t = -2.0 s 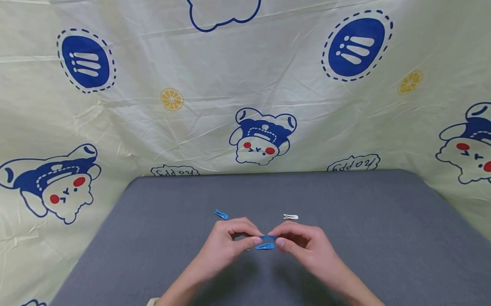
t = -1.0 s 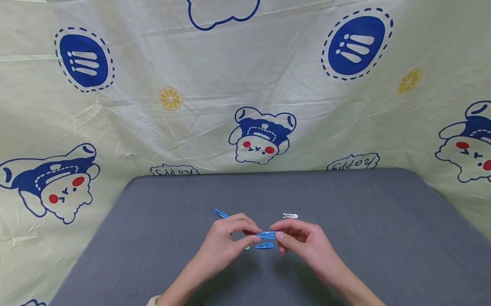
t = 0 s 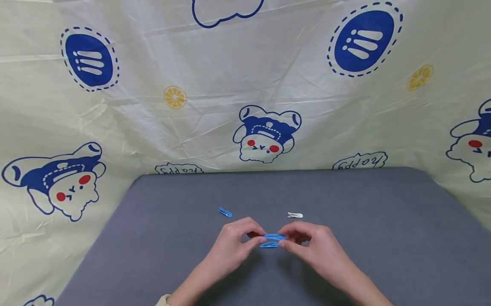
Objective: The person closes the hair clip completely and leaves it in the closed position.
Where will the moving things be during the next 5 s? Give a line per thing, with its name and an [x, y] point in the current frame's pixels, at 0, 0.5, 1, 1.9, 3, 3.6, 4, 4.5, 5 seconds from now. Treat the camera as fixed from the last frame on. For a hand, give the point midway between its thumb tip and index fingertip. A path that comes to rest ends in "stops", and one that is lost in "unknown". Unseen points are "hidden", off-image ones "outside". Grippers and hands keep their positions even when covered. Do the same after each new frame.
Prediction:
blue snap hair clip: [274, 237] [284, 234] [289, 236] [293, 239] [294, 244] stops
left hand: [275, 238] [283, 237] [290, 238] [294, 241] [293, 240] [277, 233] [255, 229] [229, 216] [217, 209]
right hand: [286, 238] [294, 236] [300, 237] [304, 238] [305, 238] [289, 231] [276, 226] [259, 220] [247, 213]

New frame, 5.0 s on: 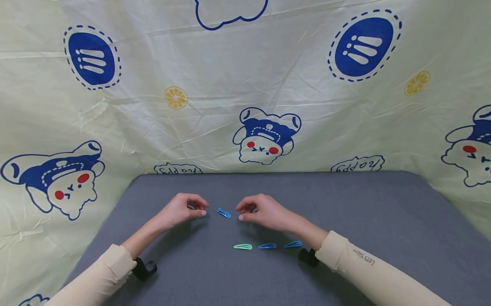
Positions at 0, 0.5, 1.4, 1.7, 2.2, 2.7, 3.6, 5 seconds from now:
blue snap hair clip: [224, 212] [224, 213] [222, 214] [221, 216] [224, 212] [230, 202] [248, 198] [277, 221]
left hand: [216, 210] [219, 210] [221, 210] [221, 211] [221, 212] [223, 212] [236, 205] [257, 224]
right hand: [247, 214] [238, 212] [234, 214] [234, 215] [237, 210] [243, 202] [260, 199] [290, 220]

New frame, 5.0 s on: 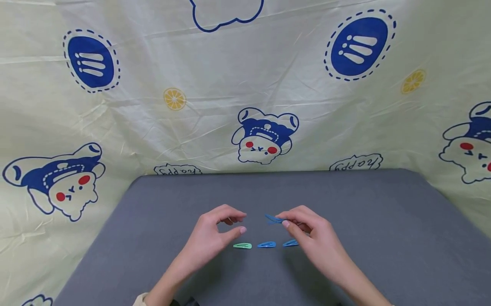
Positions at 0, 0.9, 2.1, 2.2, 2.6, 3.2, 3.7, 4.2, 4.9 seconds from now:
blue snap hair clip: [275, 219] [264, 235] [264, 237] [264, 237] [264, 234] [262, 237] [262, 237] [261, 239] [256, 245]
left hand: [255, 223] [269, 236] [268, 238] [268, 238] [269, 236] [266, 238] [266, 237] [266, 238] [258, 244]
right hand: [287, 219] [276, 235] [276, 237] [276, 238] [279, 236] [275, 240] [273, 237] [273, 240] [267, 248]

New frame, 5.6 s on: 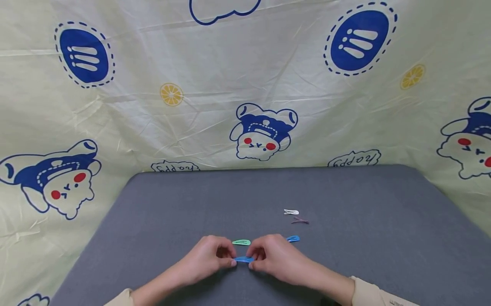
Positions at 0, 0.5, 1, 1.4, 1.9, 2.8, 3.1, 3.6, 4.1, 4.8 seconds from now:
white snap hair clip: [292, 212] [292, 212] [292, 212] [292, 212] [292, 212] [292, 212] [292, 213] [293, 214] [290, 209] [281, 203]
left hand: [245, 260] [243, 259] [243, 260] [246, 237] [262, 218] [284, 211] [285, 211] [284, 213] [278, 209] [267, 198]
right hand: [257, 261] [255, 261] [257, 260] [270, 248] [299, 217] [302, 209] [302, 212] [303, 212] [300, 208] [293, 202]

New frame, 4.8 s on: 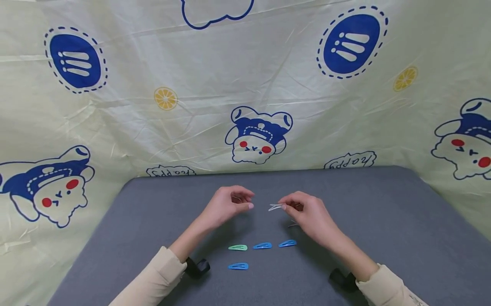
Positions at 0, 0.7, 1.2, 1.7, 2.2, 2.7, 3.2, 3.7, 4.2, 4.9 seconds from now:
white snap hair clip: [276, 207] [271, 219] [263, 233] [259, 238] [259, 238] [260, 243] [260, 236] [261, 239] [261, 243] [260, 252]
left hand: [262, 201] [256, 221] [267, 234] [266, 238] [265, 239] [265, 242] [264, 239] [262, 241] [262, 245] [261, 253]
right hand: [288, 206] [285, 218] [278, 232] [272, 239] [273, 236] [274, 239] [275, 231] [272, 240] [273, 242] [274, 253]

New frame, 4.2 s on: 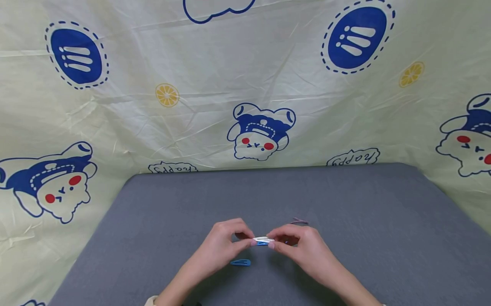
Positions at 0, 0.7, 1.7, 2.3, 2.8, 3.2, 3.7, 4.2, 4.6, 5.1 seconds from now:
white snap hair clip: [263, 240] [263, 249] [264, 252] [265, 255] stops
left hand: [265, 242] [264, 250] [264, 253] [266, 256] [266, 259] [267, 260] [268, 240] [272, 224] [272, 213] [287, 216]
right hand: [275, 240] [276, 250] [277, 253] [279, 255] [280, 258] [280, 257] [286, 250] [306, 235] [318, 226] [314, 221]

